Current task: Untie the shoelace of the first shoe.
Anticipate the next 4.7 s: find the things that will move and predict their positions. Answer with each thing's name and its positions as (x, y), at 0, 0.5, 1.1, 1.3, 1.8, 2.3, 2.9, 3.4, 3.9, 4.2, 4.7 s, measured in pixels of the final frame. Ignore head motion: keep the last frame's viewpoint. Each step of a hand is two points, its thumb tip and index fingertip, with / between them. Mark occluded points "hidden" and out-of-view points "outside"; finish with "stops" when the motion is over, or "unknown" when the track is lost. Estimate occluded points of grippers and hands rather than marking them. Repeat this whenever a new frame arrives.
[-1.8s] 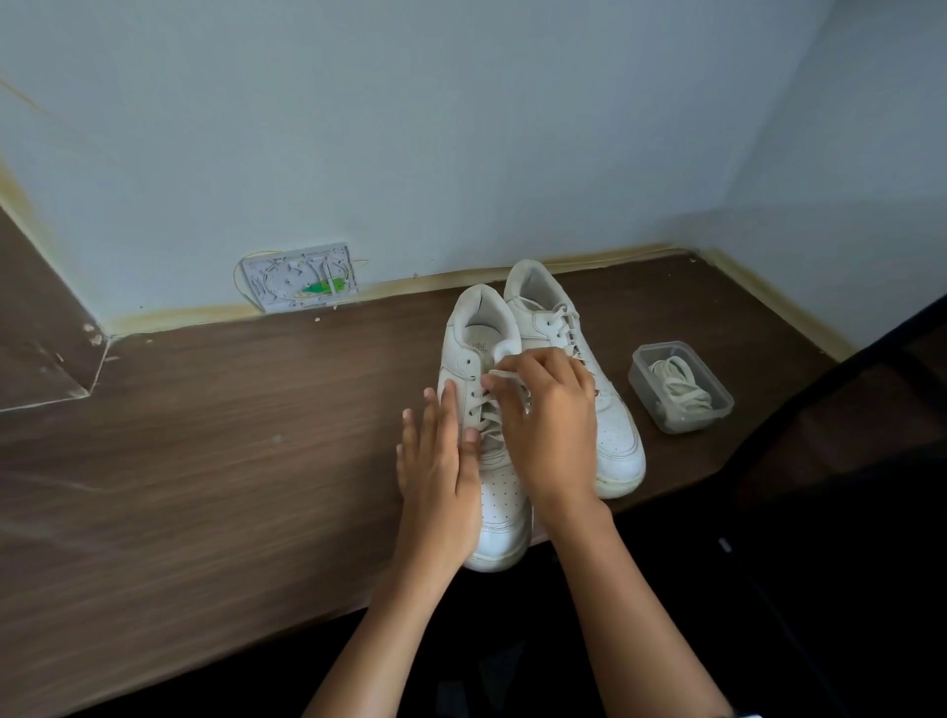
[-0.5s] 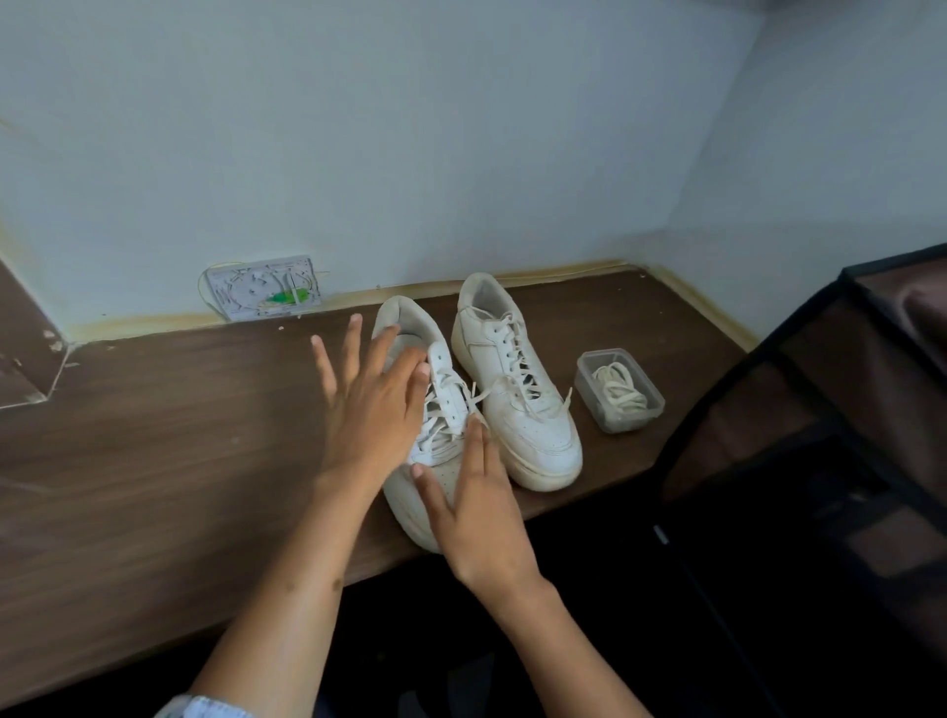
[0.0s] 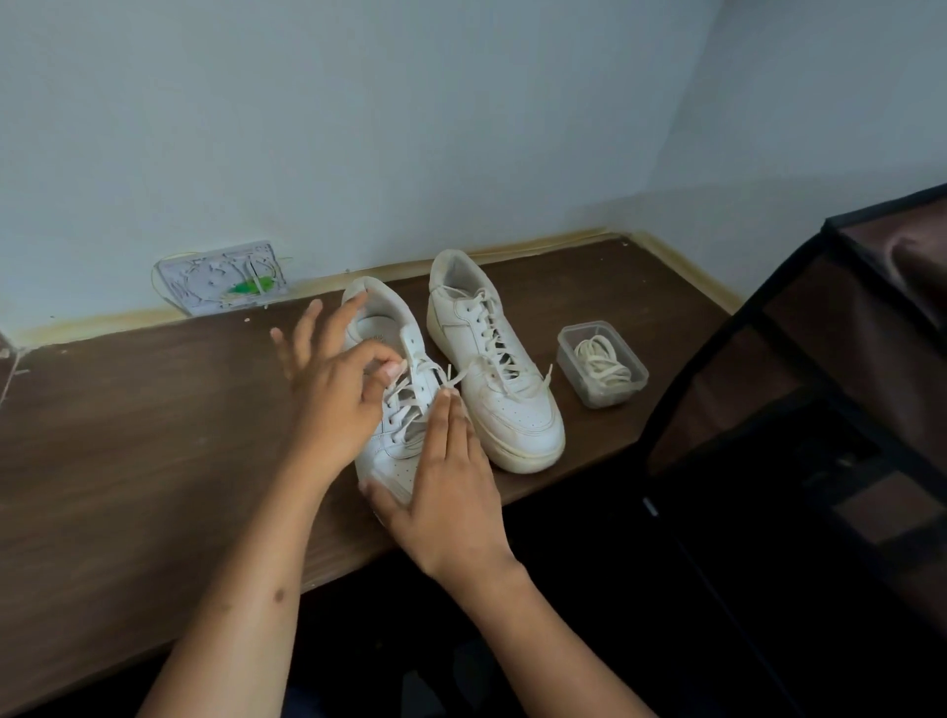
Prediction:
white sneaker: (402, 410) (386, 411) (386, 408) (383, 409) (384, 406) stops
white shoelace: (410, 400) (400, 393) (386, 393) (386, 395) (385, 390) (393, 393) (375, 387) (393, 402) (389, 393) stops
left hand: (392, 368)/(394, 372) (379, 383)/(373, 364) (338, 358)/(344, 364) (314, 345)/(317, 359) (324, 343)/(335, 335) (380, 368)/(377, 354) (276, 328)/(279, 316) (380, 372)/(385, 369) (374, 359)/(374, 359) (355, 343)/(347, 359) (348, 353)/(361, 353)
right hand: (364, 468)/(448, 385) (358, 464)/(440, 379) (359, 460)/(447, 376) (357, 460)/(445, 377) (356, 460)/(443, 377) (352, 455)/(443, 376) stops

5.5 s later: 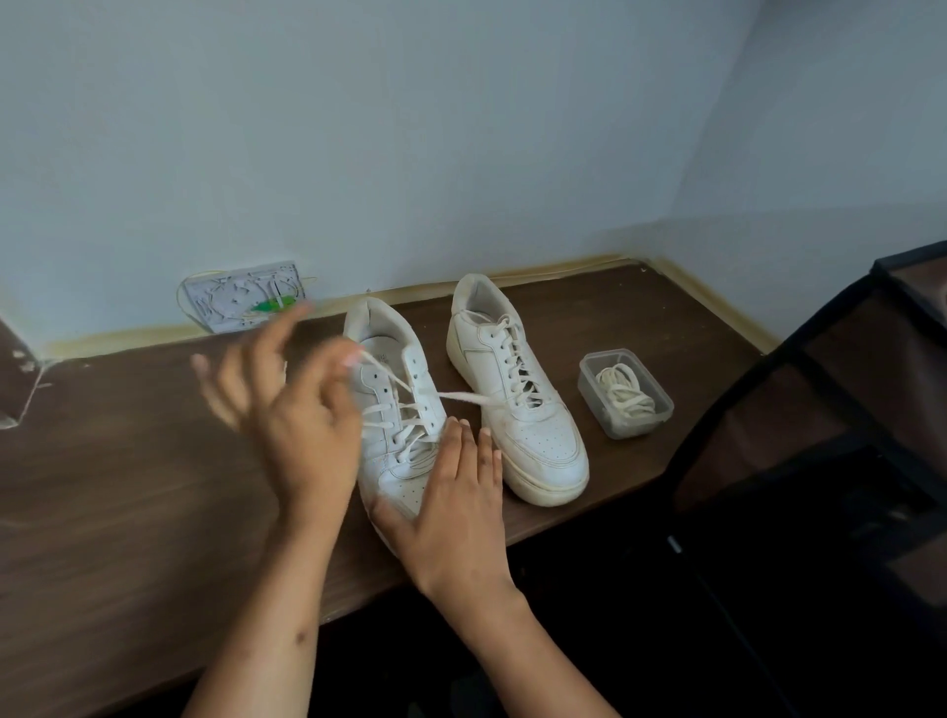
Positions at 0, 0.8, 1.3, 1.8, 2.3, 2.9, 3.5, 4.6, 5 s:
white sneaker: (402, 428) (403, 427) (402, 426) (398, 431) (381, 448) (383, 448) (387, 446) stops
white shoelace: (407, 416) (403, 419) (387, 432) (376, 432) (376, 432) (371, 437) (376, 438) (381, 427) (378, 431)
left hand: (332, 356)/(348, 351) (339, 378)/(351, 361) (307, 381)/(292, 348) (339, 400)/(342, 381) (350, 441)/(330, 415) (353, 447)/(326, 421) (356, 446)/(345, 421) (374, 446)/(353, 416) (406, 466)/(347, 408)
right hand: (373, 479)/(462, 402) (370, 477)/(459, 405) (370, 475)/(461, 403) (414, 428)/(435, 421) (392, 411)/(389, 387) (382, 419)/(382, 421) (381, 419)/(395, 404) (458, 368)/(469, 365) (429, 398)/(423, 399)

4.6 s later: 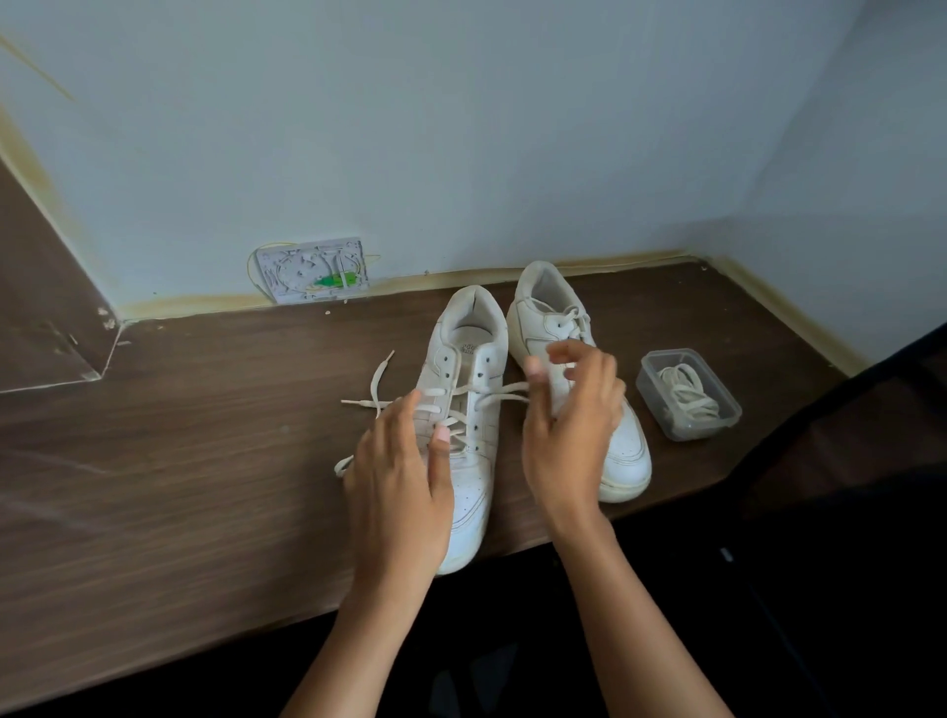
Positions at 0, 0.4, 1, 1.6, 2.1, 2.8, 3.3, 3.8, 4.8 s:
left hand: (445, 427)/(420, 395) (474, 449)/(414, 387) (469, 466)/(421, 415) (470, 464)/(424, 412) (474, 459)/(424, 413) (482, 460)/(428, 415) (476, 469)/(427, 416) (479, 475)/(428, 417) (485, 460)/(427, 414)
right hand: (534, 356)/(543, 354) (498, 384)/(492, 384) (476, 390)/(476, 390) (469, 392)/(471, 384) (502, 377)/(503, 367) (498, 389)/(497, 392) (482, 389)/(468, 395) (449, 395)/(459, 390) (505, 361)/(495, 365)

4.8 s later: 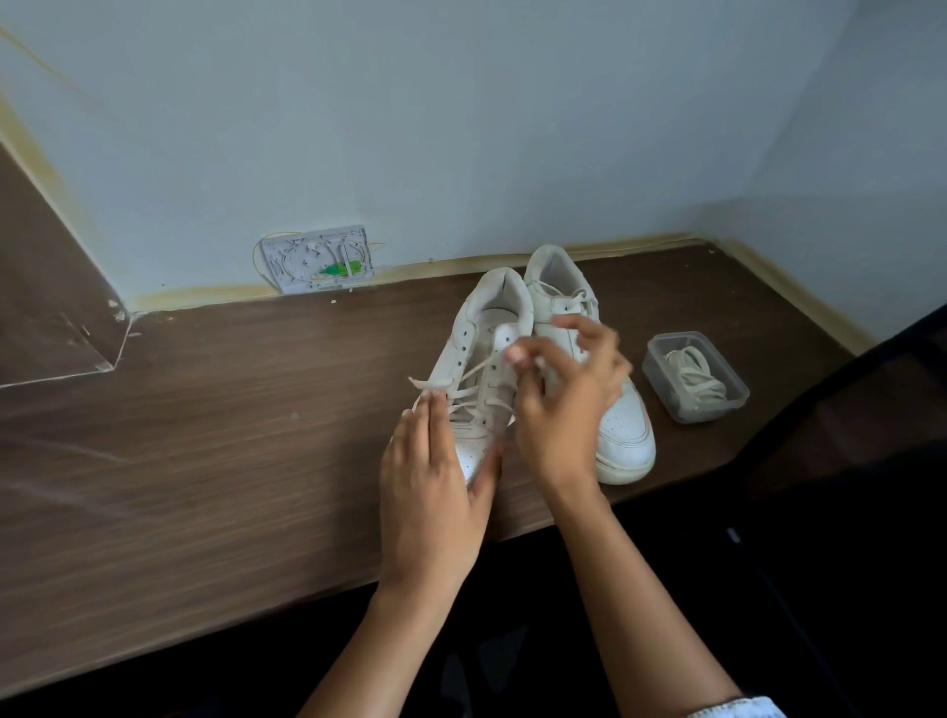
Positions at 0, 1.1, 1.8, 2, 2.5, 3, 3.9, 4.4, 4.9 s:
white sneaker: (471, 400) (470, 400) (476, 400) (476, 401) (476, 400) (476, 401) (502, 418) (500, 413) (499, 410)
white shoelace: (468, 397) (462, 405) (472, 399) (474, 399) (477, 400) (473, 399) (521, 414) (524, 416) (513, 413)
left hand: (492, 443)/(434, 399) (488, 453)/(434, 403) (492, 453)/(443, 405) (496, 450)/(445, 406) (504, 445)/(449, 403) (503, 449)/(442, 371) (484, 410)/(492, 400) (525, 399)/(524, 401) (507, 400)/(495, 397)
right hand: (510, 345)/(501, 349) (464, 385)/(464, 389) (515, 373)/(501, 367) (516, 373)/(501, 377) (504, 375)/(495, 382) (508, 373)/(507, 361) (578, 407)/(572, 392) (489, 472)/(547, 392) (480, 465)/(534, 387)

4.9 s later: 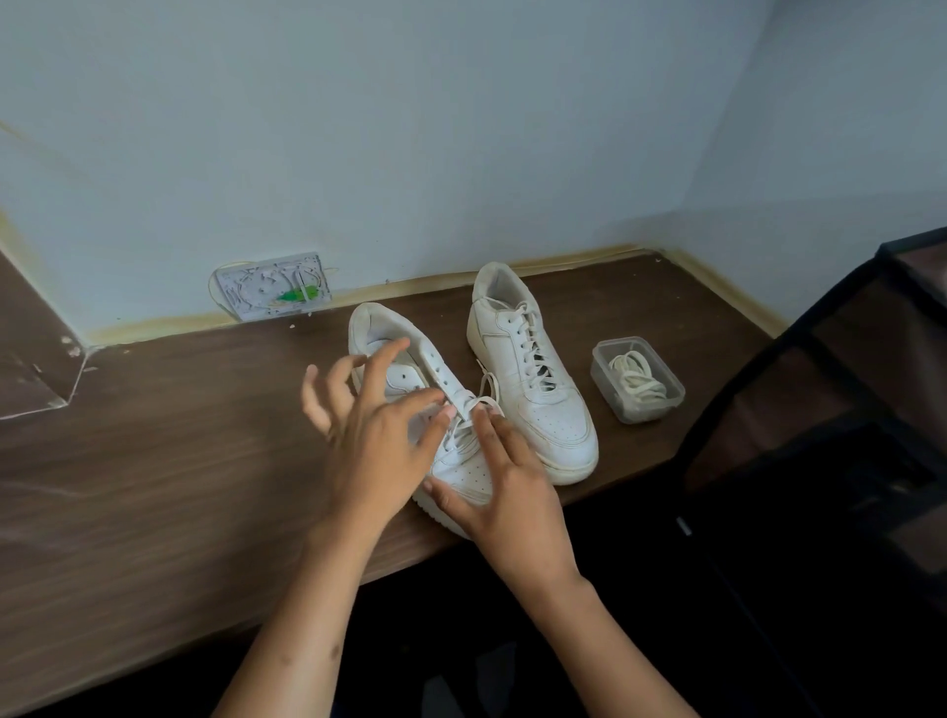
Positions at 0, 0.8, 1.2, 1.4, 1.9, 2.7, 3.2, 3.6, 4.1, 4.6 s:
white shoelace: (460, 423) (457, 422) (419, 420) (449, 421) (435, 418) (448, 427) (454, 423) (441, 426) (441, 433) (442, 433)
left hand: (451, 411)/(441, 409) (448, 413)/(449, 413) (324, 362)/(322, 367) (412, 385)/(409, 373) (340, 346)/(345, 342) (386, 394)/(398, 378) (445, 414)/(443, 416) (457, 421)/(447, 419) (324, 378)/(346, 397) (422, 400)/(431, 410)

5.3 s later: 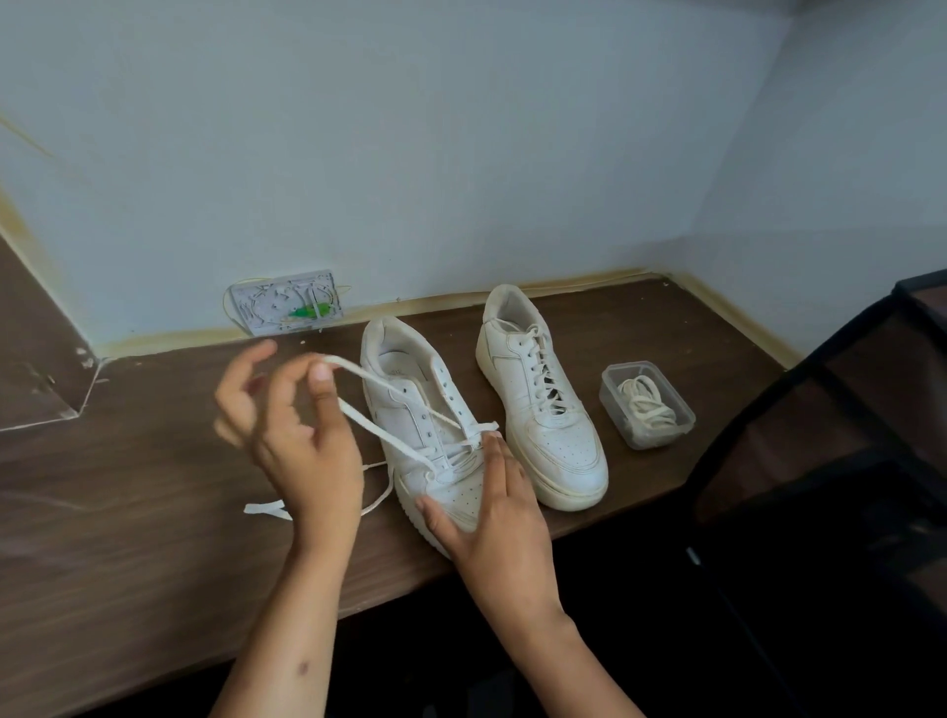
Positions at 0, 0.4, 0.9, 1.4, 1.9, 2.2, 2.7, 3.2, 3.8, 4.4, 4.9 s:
white sneaker: (436, 437) (437, 437) (437, 437) (426, 439) (419, 436) stops
white shoelace: (420, 441) (453, 450) (449, 455) (433, 459) (394, 451) (390, 444) (375, 445) (381, 442) (399, 438) (387, 442) (408, 441)
left hand: (309, 365)/(317, 355) (445, 432)/(455, 436) (449, 428)/(448, 418) (382, 405)/(393, 397) (387, 412)/(396, 366) (372, 447)/(379, 437) (384, 470)/(384, 466) (386, 469)/(391, 456) (393, 472)/(401, 452) stops
right hand: (420, 489)/(490, 423) (421, 489)/(489, 427) (418, 488)/(488, 423) (409, 491)/(478, 426) (422, 482)/(454, 459) (419, 442)/(421, 422) (445, 427)/(438, 440) (414, 435)/(419, 436) (499, 390)/(488, 397) (412, 436)/(412, 438) (471, 390)/(470, 372)

